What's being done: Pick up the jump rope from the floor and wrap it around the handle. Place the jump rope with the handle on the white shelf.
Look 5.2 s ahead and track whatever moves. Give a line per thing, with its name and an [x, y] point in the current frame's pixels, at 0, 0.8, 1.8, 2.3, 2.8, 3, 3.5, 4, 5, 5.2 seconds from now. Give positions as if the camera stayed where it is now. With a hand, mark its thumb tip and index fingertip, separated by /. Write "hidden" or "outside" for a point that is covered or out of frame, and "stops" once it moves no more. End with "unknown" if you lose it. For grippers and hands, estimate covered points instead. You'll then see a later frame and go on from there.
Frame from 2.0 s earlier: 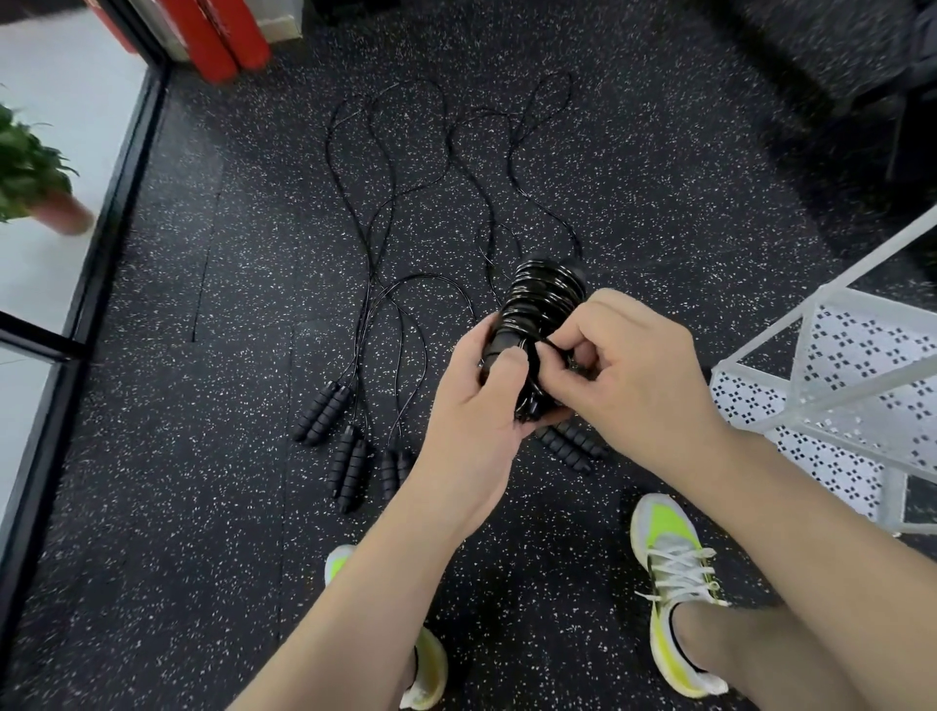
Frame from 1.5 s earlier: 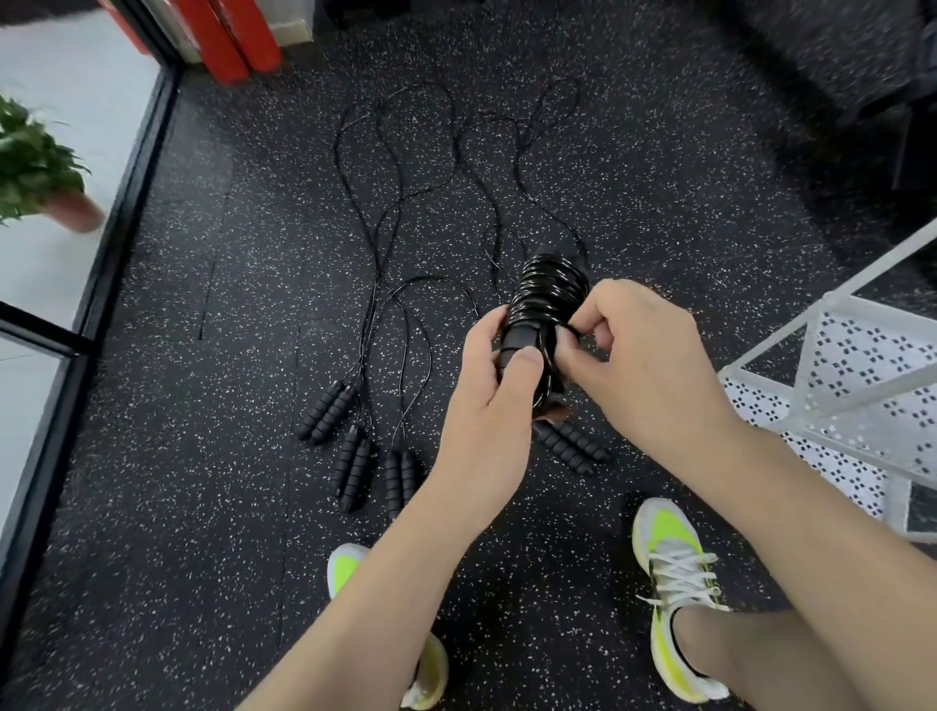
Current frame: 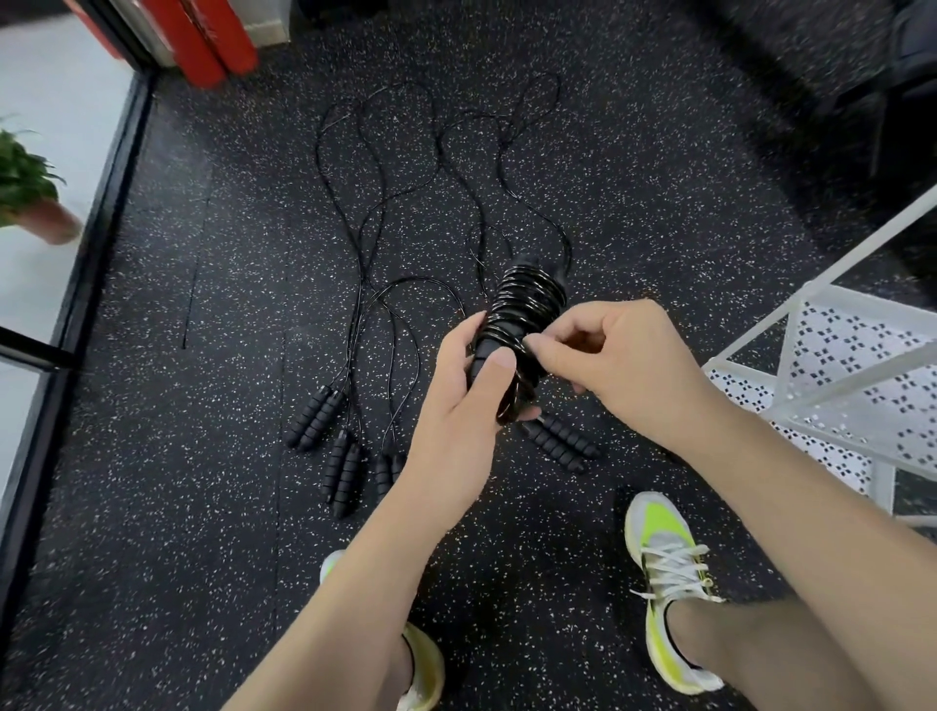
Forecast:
black jump rope with foam handles: [518, 330] [515, 348] [523, 351] [578, 319] outside outside outside outside outside outside
left hand: [505, 354]/[497, 316] [518, 364]/[509, 324] [515, 364]/[518, 340] [588, 357]/[553, 310] outside outside outside outside [597, 462]/[577, 409] [536, 456]/[515, 419]
right hand: [528, 341]/[539, 360] [530, 346]/[554, 359] [525, 321]/[543, 325] [594, 346]/[626, 282] outside outside outside outside [709, 501]/[701, 492] [615, 491]/[613, 484]

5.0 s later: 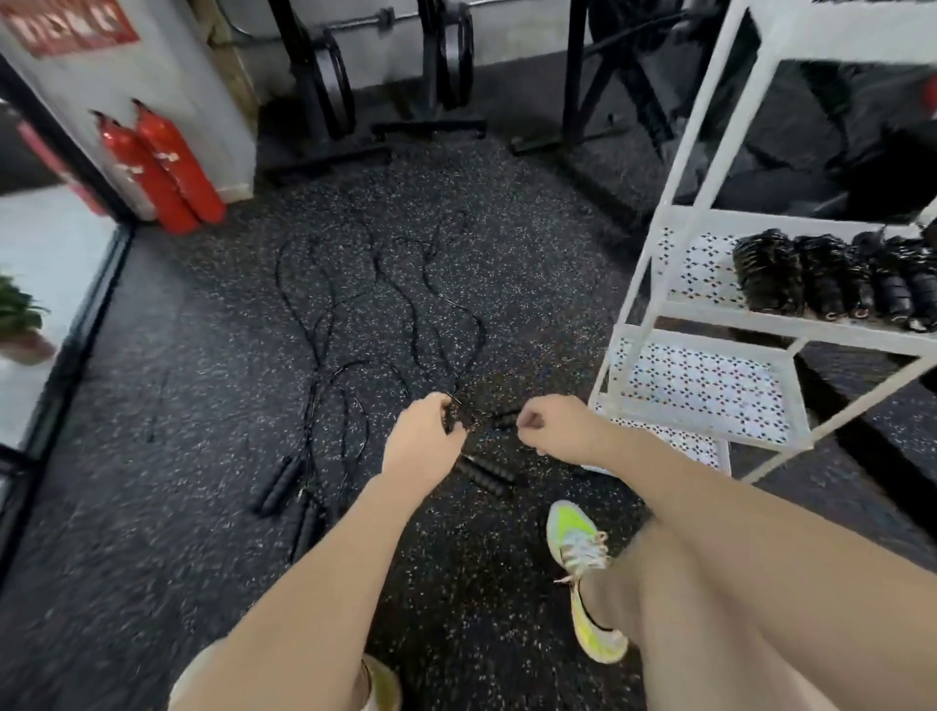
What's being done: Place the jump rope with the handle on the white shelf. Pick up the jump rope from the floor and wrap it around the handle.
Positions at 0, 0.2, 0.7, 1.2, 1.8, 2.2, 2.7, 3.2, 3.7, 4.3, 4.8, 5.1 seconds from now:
black jump rope with foam handles: [488, 472] [488, 472] [488, 472] [471, 466] [460, 480] [435, 463] [409, 422] [382, 426] [335, 383] [350, 383] [357, 380] [281, 364]
left hand: [459, 423]/[449, 399] [436, 444]/[423, 425] [448, 468]/[442, 462] [454, 475]/[448, 472] [444, 476]/[435, 476] [442, 444]/[436, 468] [431, 409]/[430, 404] [398, 434]/[407, 422] [359, 357]/[354, 364] [384, 372]/[374, 364] [387, 366]/[378, 357] [305, 336]/[296, 334]
right hand: [520, 431]/[519, 431] [490, 460]/[492, 459] [478, 473]/[480, 467] [477, 489]/[493, 458] [460, 508]/[481, 490] [425, 474]/[431, 482] [438, 417]/[433, 411] [424, 387]/[395, 372] [377, 361]/[379, 381] [386, 319]/[372, 327] [390, 315]/[375, 332] [379, 414]/[372, 408]

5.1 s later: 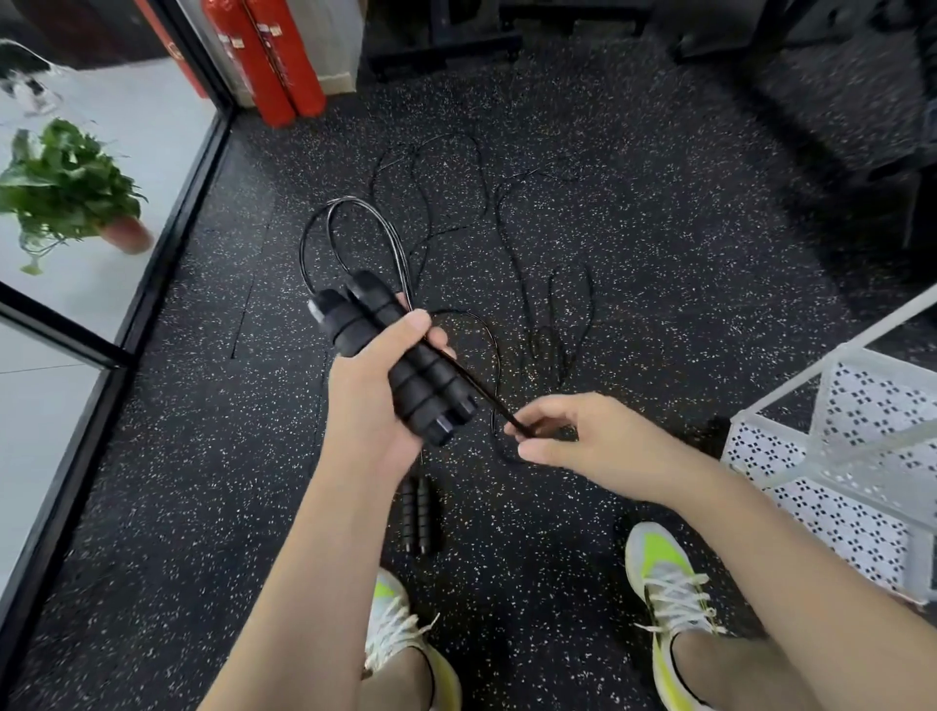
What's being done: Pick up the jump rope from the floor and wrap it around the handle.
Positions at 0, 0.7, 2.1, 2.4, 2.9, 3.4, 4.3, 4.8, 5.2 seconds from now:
black jump rope with foam handles: [392, 356] [495, 397] [446, 369] [513, 422] [522, 433] [510, 435] [492, 408] [435, 369] [438, 368]
left hand: [432, 321]/[418, 312] [535, 384]/[538, 359] [475, 349]/[482, 319] [556, 424]/[555, 392] [563, 437]/[570, 416] [553, 440]/[548, 423] [542, 387]/[526, 385] [467, 328]/[459, 310] [463, 333]/[451, 321]
right hand: [517, 450]/[505, 434] [574, 322]/[552, 322] [539, 389]/[519, 396] [574, 319]/[560, 314] [582, 366]/[581, 375] [624, 447]/[638, 409] [559, 354]/[543, 325] [517, 410]/[494, 362] [522, 388]/[495, 391]

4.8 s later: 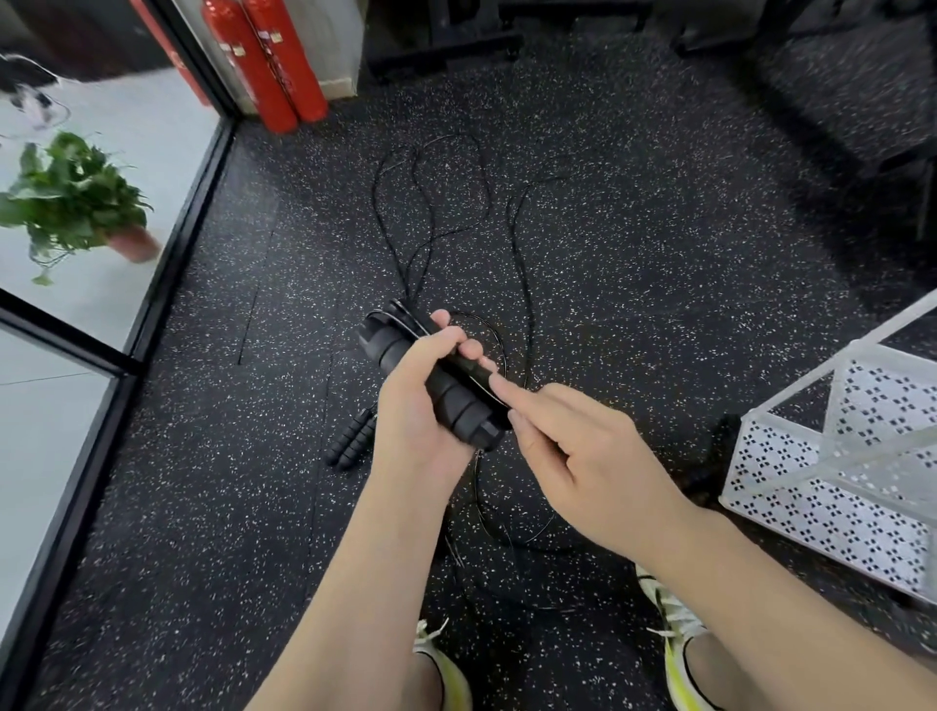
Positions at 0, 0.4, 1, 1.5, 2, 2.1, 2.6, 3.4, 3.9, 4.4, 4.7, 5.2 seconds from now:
black jump rope with foam handles: [435, 377] [438, 375] [520, 371] [547, 431] [546, 418] [548, 412] [524, 390] [566, 459] [558, 410] [515, 394] [506, 400] [539, 451]
left hand: [467, 335]/[458, 316] [463, 339]/[451, 327] [539, 333]/[509, 312] [530, 458]/[530, 410] [531, 440]/[533, 392] [535, 435]/[537, 392] [508, 415]/[506, 376] [535, 469]/[569, 421] [537, 428]/[555, 373] [492, 413]/[497, 363] [479, 412]/[486, 376] [519, 446]/[540, 406]
right hand: [519, 417]/[495, 368] [523, 395]/[496, 397] [584, 331]/[574, 388] [556, 378]/[616, 419] [601, 397]/[624, 427] [608, 386]/[614, 412] [565, 430]/[564, 437] [612, 413]/[607, 406] [602, 392]/[580, 394] [543, 438]/[545, 460] [544, 445]/[520, 421] [556, 441]/[564, 431]

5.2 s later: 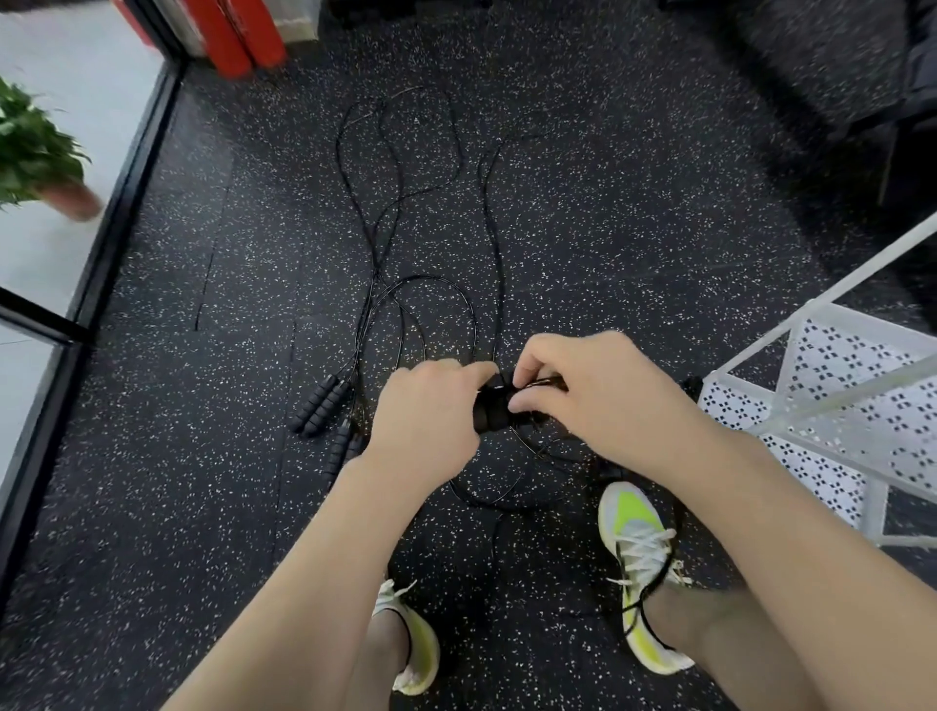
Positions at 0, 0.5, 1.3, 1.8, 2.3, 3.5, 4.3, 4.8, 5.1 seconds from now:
black jump rope with foam handles: [495, 408] [527, 417] [497, 357] [473, 364] [500, 362] [538, 406] [507, 323] [491, 348] [490, 359]
left hand: [477, 403]/[499, 363] [506, 420]/[539, 377] [480, 375]/[488, 324] [456, 387]/[450, 353] [481, 400]/[466, 307] [477, 415]/[539, 364] [501, 380]/[482, 286] [472, 386]/[458, 306] [454, 389]/[464, 309]
right hand: [511, 395]/[519, 385] [548, 367]/[545, 365] [535, 383]/[519, 395] [505, 411]/[506, 448] [520, 408]/[535, 437] [571, 358]/[571, 351] [527, 355]/[525, 391] [508, 404]/[525, 422] [501, 409]/[504, 412]

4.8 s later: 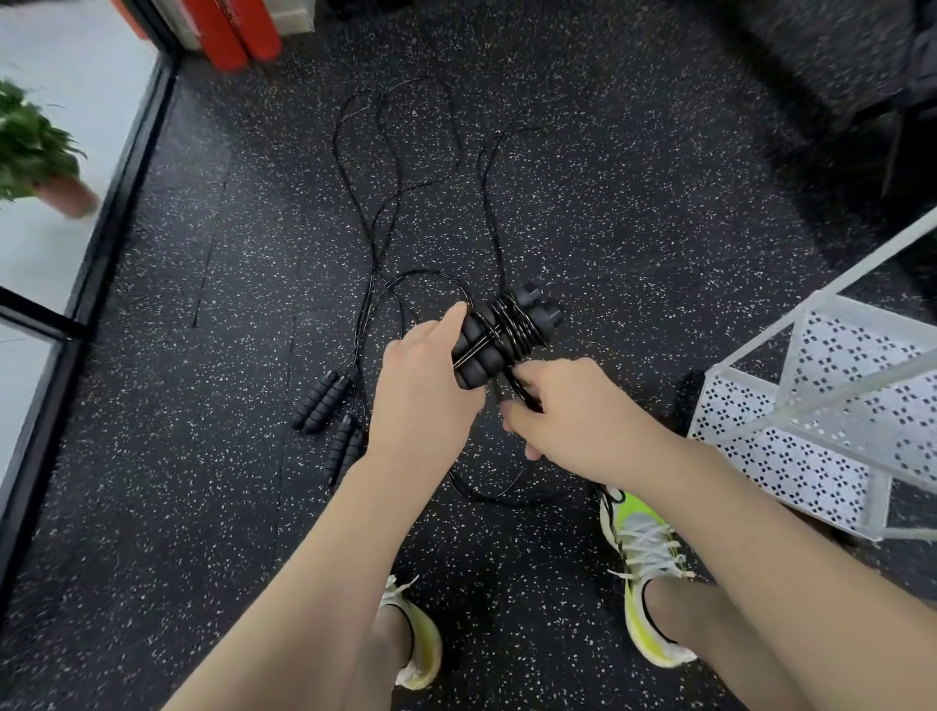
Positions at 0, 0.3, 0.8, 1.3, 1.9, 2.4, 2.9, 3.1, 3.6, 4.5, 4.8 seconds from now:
black jump rope with foam handles: [492, 342] [491, 352] [500, 341] [503, 333] [517, 345] [519, 335] [486, 326] [473, 332] [503, 378] [563, 384] [512, 302]
left hand: [473, 381]/[458, 299] [455, 384]/[464, 302] [476, 382]/[481, 294] [484, 377]/[465, 284] [493, 391]/[500, 321] [491, 380]/[501, 286] [471, 373]/[450, 280] [460, 370]/[433, 296] [470, 407]/[502, 337] [526, 442]/[553, 319] [525, 374]/[491, 275]
right hand: [509, 398]/[528, 417] [502, 403]/[506, 406] [524, 388]/[533, 411] [544, 409]/[552, 415] [544, 407]/[549, 411] [519, 368]/[521, 398] [509, 387]/[534, 411] [492, 403]/[515, 417] [515, 395]/[529, 375] [572, 339]/[562, 345] [535, 341]/[527, 381]

